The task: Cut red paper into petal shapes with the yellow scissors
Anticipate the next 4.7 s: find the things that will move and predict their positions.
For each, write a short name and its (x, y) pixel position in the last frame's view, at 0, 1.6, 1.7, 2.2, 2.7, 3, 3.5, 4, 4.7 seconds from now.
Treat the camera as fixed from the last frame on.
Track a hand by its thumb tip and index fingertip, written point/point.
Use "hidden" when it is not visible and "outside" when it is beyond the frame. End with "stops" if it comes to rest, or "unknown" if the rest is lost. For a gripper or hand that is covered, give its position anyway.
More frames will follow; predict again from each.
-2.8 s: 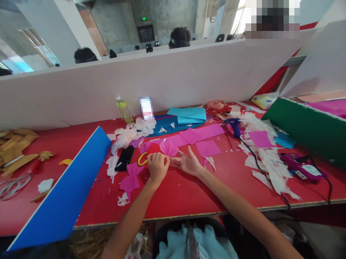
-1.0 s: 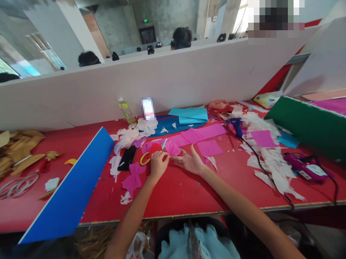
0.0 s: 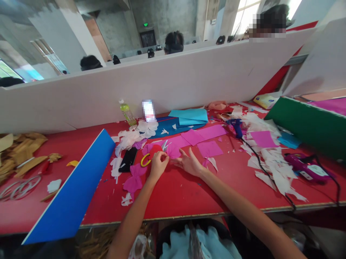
right hand: (189, 147)/(176, 148) (176, 165)/(175, 150) (174, 169)/(175, 150) (177, 169)/(178, 149) (189, 148)/(177, 145) (189, 148)/(177, 149) (176, 159)/(173, 158) (177, 157)/(180, 162) (182, 152)/(179, 154)

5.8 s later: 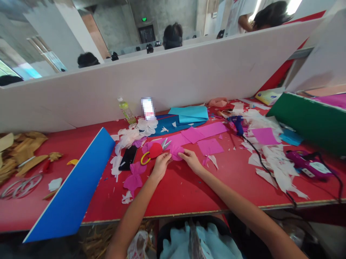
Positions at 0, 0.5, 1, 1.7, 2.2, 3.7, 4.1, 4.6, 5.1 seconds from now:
pink paper flower on a thin stem: (177, 153) (176, 154) (176, 160) (176, 160) (176, 163) (177, 163) (178, 160) stops
right hand: (179, 154)/(177, 156) (182, 151)/(184, 156) (179, 156)/(178, 157) (182, 156)/(182, 157) (179, 159)/(178, 160) (182, 158)/(182, 159) (183, 157)/(183, 158) (179, 162)/(181, 162) (180, 162)/(181, 162)

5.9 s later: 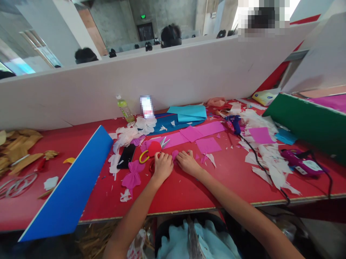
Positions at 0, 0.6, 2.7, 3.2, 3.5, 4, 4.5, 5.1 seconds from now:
right hand: (178, 160)/(178, 161) (177, 160)/(178, 160) (186, 180)/(188, 190) unknown

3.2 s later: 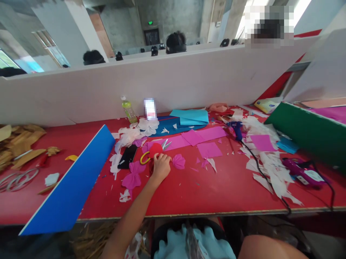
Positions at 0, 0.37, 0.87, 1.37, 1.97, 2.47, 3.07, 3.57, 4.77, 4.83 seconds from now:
left hand: (167, 162)/(171, 162) (167, 163)/(172, 163) (170, 163)/(171, 163) (169, 165)/(171, 168) (171, 165)/(174, 166) (172, 162)/(172, 164) (173, 161)/(172, 162) stops

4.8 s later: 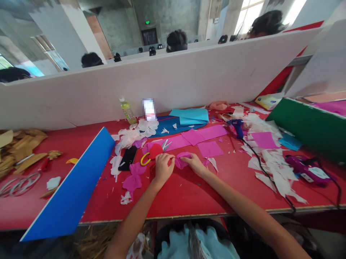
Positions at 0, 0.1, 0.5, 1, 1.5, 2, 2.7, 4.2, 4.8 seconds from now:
pink paper flower on a thin stem: (182, 160) (182, 160) (182, 160) (182, 161) (180, 160) (180, 159) (181, 160) (178, 158) (162, 147)
left hand: (173, 159)/(175, 159) (174, 159)/(175, 159) (175, 159)/(176, 159) (175, 159)/(176, 160) (173, 157)/(173, 160) (173, 157)/(173, 160) (173, 158)/(173, 160) (171, 156)/(171, 160) (154, 149)/(154, 151)
right hand: (181, 158)/(179, 157) (181, 158)/(179, 157) (180, 158)/(179, 158) (180, 159)/(178, 158) (184, 156)/(184, 156) (183, 156)/(182, 157) (181, 159)/(180, 159) (191, 149)/(190, 145) (195, 148)/(195, 147)

